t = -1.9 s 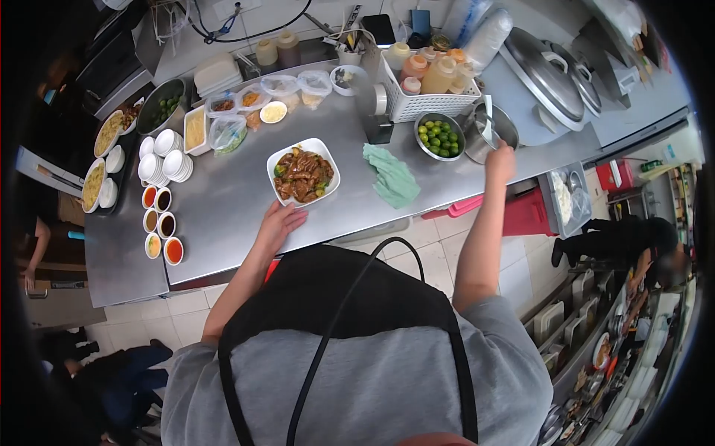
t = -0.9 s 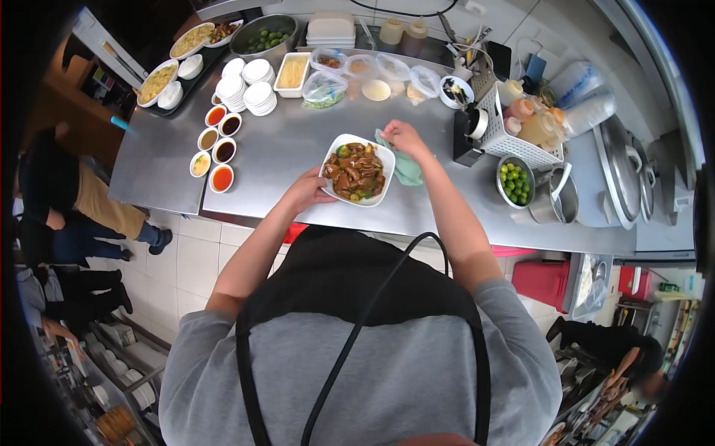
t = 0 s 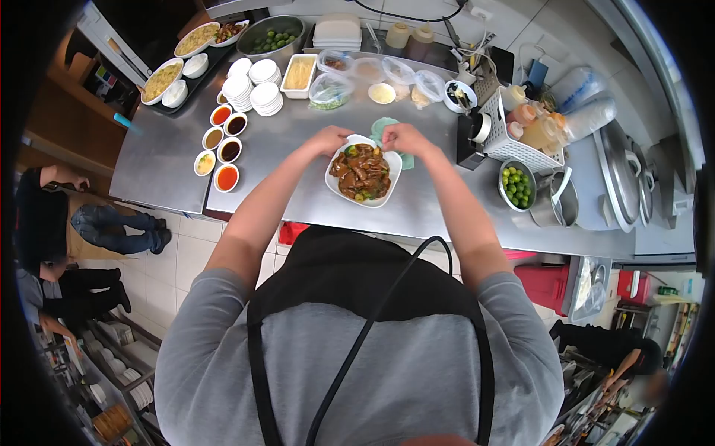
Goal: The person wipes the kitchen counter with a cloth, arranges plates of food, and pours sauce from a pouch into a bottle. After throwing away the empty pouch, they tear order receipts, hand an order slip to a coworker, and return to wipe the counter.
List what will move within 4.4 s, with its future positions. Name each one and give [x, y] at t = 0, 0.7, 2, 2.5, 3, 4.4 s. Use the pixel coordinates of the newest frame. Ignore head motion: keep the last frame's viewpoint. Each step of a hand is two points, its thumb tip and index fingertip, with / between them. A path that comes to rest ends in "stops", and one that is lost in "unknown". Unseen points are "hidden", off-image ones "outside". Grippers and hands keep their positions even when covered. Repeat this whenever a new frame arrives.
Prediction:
white bowl of meat and broccoli: [363, 172] [363, 171] [362, 172] [361, 172] [361, 174] [295, 144]
green cloth: [394, 143] [404, 160] [431, 155] [408, 155] [413, 165] [471, 215]
left hand: [346, 141]/[353, 132] [344, 144]/[354, 135] [325, 162]/[323, 152] [364, 139]/[372, 138] [356, 140]/[362, 139] [261, 162]/[267, 153]
right hand: [385, 148]/[387, 141] [395, 151]/[390, 146] [445, 162]/[448, 158] [389, 140]/[391, 138] [395, 157]/[395, 156] [456, 222]/[464, 204]

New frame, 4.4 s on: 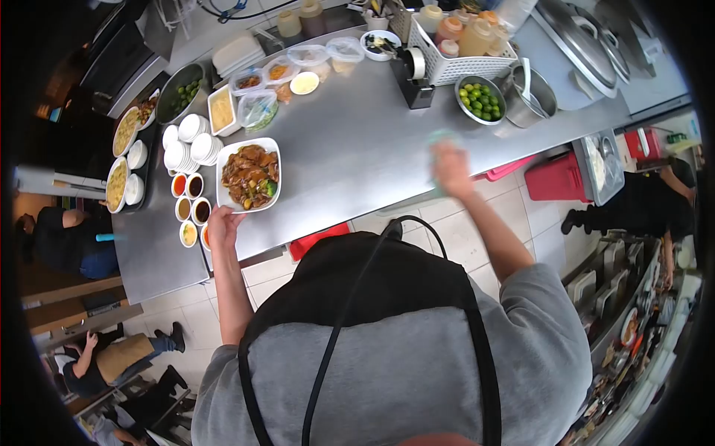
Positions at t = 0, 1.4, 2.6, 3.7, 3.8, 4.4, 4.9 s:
white bowl of meat and broccoli: [249, 176] [197, 228] [343, 100] [345, 89] stops
green cloth: [445, 154] [387, 126] [507, 167] [412, 125] stops
large translucent squeeze bottle: [476, 39] [476, 39] [476, 39] [500, 10] [469, 43] [267, 362] [250, 297]
small translucent bottle cap: hidden hidden hidden hidden hidden outside [218, 399]
left hand: [229, 209]/[230, 198] [189, 266]/[188, 249] [326, 123]/[329, 120] [369, 153]/[324, 107] [406, 166]/[327, 90] [285, 378]/[229, 344] [271, 338]/[218, 298]
right hand: [436, 165]/[435, 145] [354, 136]/[367, 110] [521, 160]/[517, 158] [494, 9]/outside [460, 53]/outside [244, 397]/[240, 380] [249, 352]/[219, 334]

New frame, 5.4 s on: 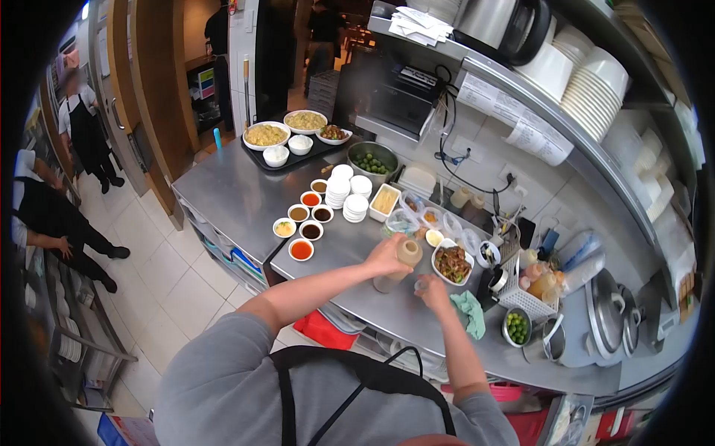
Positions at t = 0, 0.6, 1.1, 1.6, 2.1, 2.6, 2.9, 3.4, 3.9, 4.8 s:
silver foil sauce pouch with yellow label: hidden hidden hidden hidden hidden hidden [394, 185] [400, 297] [456, 265] [471, 255]
left hand: [410, 271]/[405, 237] [310, 206]/[301, 180] [223, 187]/[221, 180] [219, 184]/[219, 179] [219, 182]/[221, 177] unknown
right hand: [417, 296]/[420, 279] [480, 100]/[482, 71] outside outside outside unknown

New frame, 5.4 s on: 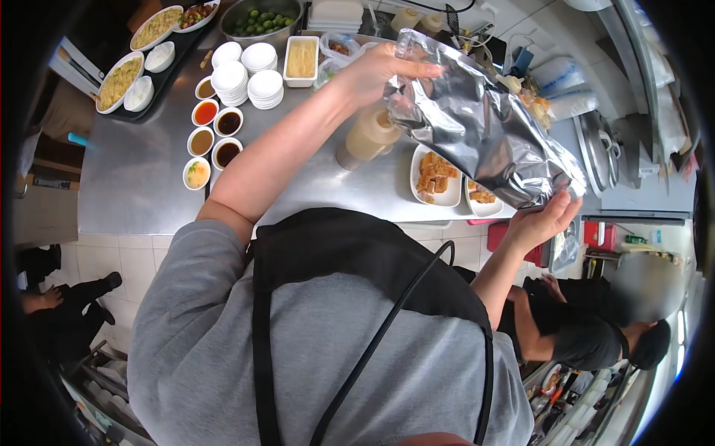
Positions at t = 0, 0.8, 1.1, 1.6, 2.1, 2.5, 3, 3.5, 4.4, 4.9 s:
silver foil sauce pouch with yellow label: [483, 120] [489, 110] [489, 109] [485, 104] [484, 102] [482, 101] [483, 102] [482, 97] [480, 108] [476, 98]
left hand: [438, 73]/[438, 75] [423, 63]/[427, 65] [420, 56]/[427, 62] [413, 58]/[419, 59] [408, 58]/[417, 59] [409, 62]/[415, 60] [408, 62]/[412, 65] [405, 58]/[410, 59] [407, 66]/[415, 66] [401, 95]/[406, 80]
right hand: [566, 193]/[570, 180] [584, 164]/[585, 155] [584, 154]/[588, 146] [580, 140]/[584, 137] [579, 131]/[581, 130] [576, 129]/[581, 127] [535, 184]/[518, 117] [489, 124]/[487, 109] [421, 124]/[420, 121] [428, 118]/[426, 113]

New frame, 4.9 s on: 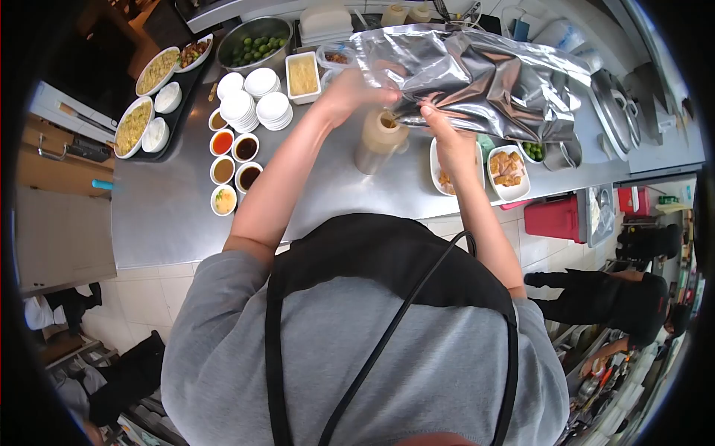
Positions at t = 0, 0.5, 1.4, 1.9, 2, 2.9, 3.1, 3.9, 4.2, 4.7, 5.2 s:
silver foil sauce pouch with yellow label: [471, 80] [466, 77] [462, 87] [546, 139] [569, 161] [602, 157] [597, 145] [636, 172] [653, 166] [668, 177] [669, 204]
white plate of sliced chicken: [451, 168] [451, 168] [451, 168] [451, 168] [451, 168] [319, 236] [198, 242] [147, 194] stops
left hand: [396, 93]/[400, 78] [397, 99]/[396, 88] [403, 111]/[400, 96] [439, 171]/[441, 162] [439, 195]/[440, 182] [312, 285]/[309, 260] [209, 281]/[204, 267] [140, 216]/[136, 216] [477, 185]/[480, 62] [612, 218]/[621, 180] [538, 228]/[544, 219]
right hand: [428, 111]/[426, 106] [428, 109]/[430, 114] [438, 114]/[434, 108] [540, 145]/[538, 138] [566, 164]/[564, 153] [602, 165]/[599, 152] [598, 160]/[595, 146] [629, 185]/[631, 173] [652, 162]/[653, 155] [674, 163]/[675, 158] [678, 194]/[682, 188]

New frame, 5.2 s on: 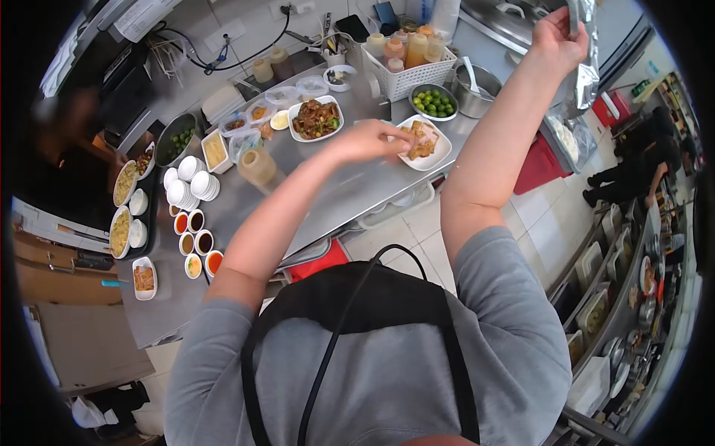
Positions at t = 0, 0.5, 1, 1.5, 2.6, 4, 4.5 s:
green cloth: [368, 131] [368, 131] [368, 131] [368, 145] [336, 158] stops
silver foil sauce pouch with yellow label: [584, 50] [563, 31] [566, 42] [491, 57] [318, 195] [250, 210] [252, 209]
left hand: [401, 173]/[415, 162] [403, 199]/[436, 178] [358, 162]/[371, 141] [358, 161]/[365, 150] [285, 219]/[285, 213] [280, 242]/[251, 225] [272, 242]/[256, 229]
right hand: [585, 30]/[584, 19] [566, 45]/[565, 33] [570, 66]/[571, 54] [506, 76]/[500, 65] [361, 161]/[374, 201] [296, 224]/[280, 211] [296, 217]/[282, 211]

